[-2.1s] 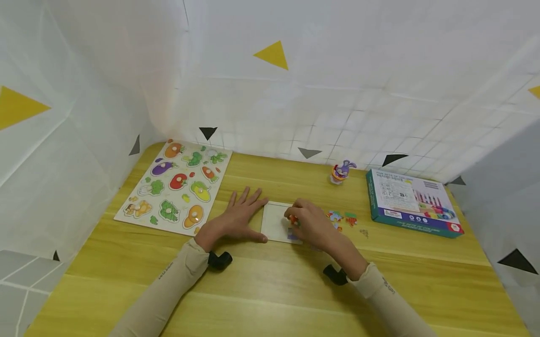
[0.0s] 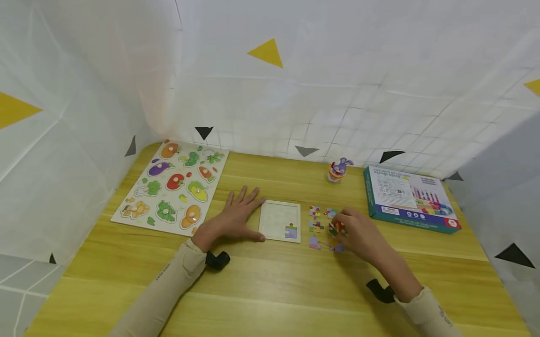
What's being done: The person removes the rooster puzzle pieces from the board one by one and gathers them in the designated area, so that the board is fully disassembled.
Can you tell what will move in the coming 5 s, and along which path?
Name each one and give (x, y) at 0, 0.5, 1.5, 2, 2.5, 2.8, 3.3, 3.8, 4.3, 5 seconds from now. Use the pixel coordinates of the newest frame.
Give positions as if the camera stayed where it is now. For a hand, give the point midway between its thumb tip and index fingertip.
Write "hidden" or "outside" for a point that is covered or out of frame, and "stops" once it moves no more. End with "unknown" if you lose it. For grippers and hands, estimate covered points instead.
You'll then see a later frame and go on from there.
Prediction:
red-orange jigsaw piece: (338, 227) (348, 229) (350, 230) stops
right hand: (340, 232) (351, 234) (351, 234) (346, 233) (329, 234) (320, 234) (306, 231) (297, 232) (293, 234) (291, 234)

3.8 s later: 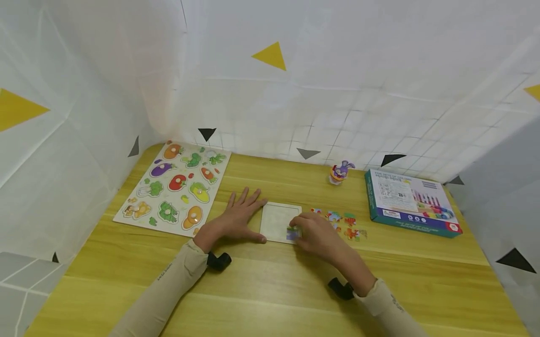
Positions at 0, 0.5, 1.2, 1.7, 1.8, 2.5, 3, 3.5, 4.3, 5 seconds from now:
purple and green corner jigsaw piece: (293, 234) (293, 235) (293, 233) (294, 232) (294, 232) (308, 235) (324, 238) (341, 241) (356, 247) hidden
right hand: (298, 234) (295, 236) (293, 235) (294, 235) (294, 235) (310, 237) (324, 241) (341, 244) (357, 249) unknown

